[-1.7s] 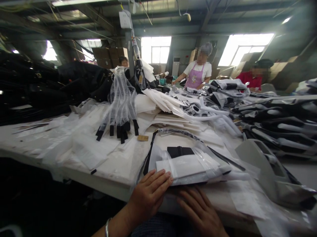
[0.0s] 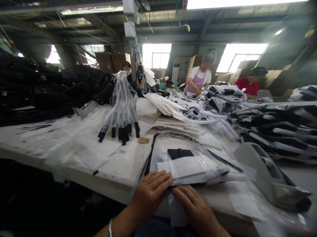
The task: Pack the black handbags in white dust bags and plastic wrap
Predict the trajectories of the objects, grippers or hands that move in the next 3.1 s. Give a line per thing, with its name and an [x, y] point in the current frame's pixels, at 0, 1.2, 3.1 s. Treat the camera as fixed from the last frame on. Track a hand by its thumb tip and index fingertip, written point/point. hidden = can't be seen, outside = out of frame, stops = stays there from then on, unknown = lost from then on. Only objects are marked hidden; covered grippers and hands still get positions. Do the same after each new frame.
right hand: [182, 198]/[173, 191] [182, 178]/[174, 178] [244, 155]/[242, 152]

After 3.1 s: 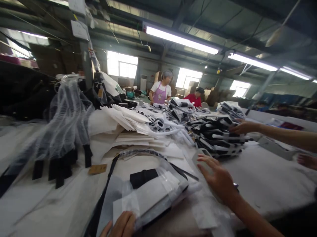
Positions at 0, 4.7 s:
right hand: [198, 167]/[196, 163] [121, 192]/[118, 177]

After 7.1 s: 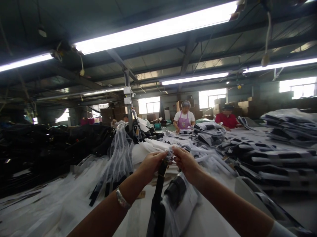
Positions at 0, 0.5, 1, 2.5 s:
black handbag in white protective wrap: [173, 205] [176, 209] [176, 211] [173, 217]
left hand: [170, 151]/[171, 157] [180, 153]/[173, 157] [173, 155]/[170, 143] [163, 180]/[157, 159]
right hand: [171, 146]/[173, 150] [155, 172]/[153, 180] [156, 173]/[153, 183] [154, 189]/[149, 192]

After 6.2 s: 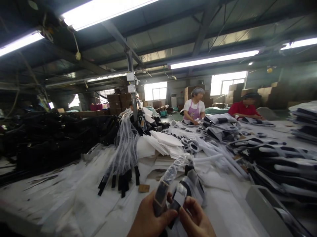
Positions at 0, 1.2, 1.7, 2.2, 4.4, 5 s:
black handbag in white protective wrap: [182, 201] [185, 204] [192, 201] [191, 201] [159, 196] [162, 196]
left hand: [176, 210]/[169, 200] [173, 179]/[168, 176] [177, 183]/[175, 182] [177, 181]/[175, 183] [155, 178]/[156, 180] [160, 169]/[159, 172]
right hand: [182, 208]/[184, 204] [179, 178]/[179, 173] stops

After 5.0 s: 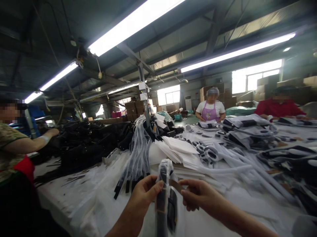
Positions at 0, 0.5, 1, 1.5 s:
black handbag in white protective wrap: [167, 209] [181, 201] [179, 209] [176, 211]
brown cardboard strip: [180, 189] [200, 199] [192, 201] [184, 193]
left hand: [165, 180]/[165, 182] [177, 174]/[177, 177] [173, 189]/[175, 190] [176, 194]/[178, 192]
right hand: [179, 190]/[177, 191] [202, 201]/[200, 207] [196, 204]/[191, 205] [177, 191]/[173, 199]

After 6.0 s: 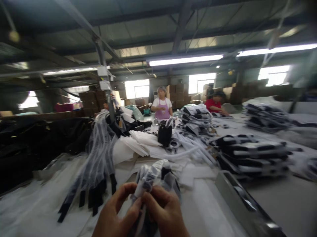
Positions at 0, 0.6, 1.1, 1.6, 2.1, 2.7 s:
black handbag in white protective wrap: [158, 201] hidden hidden hidden [149, 202] [152, 201]
piece of clear tape: hidden hidden [269, 224] [210, 213] [139, 200] hidden
right hand: [143, 195]/[138, 198] [260, 206]/[259, 214] [280, 226]/[275, 228] unknown

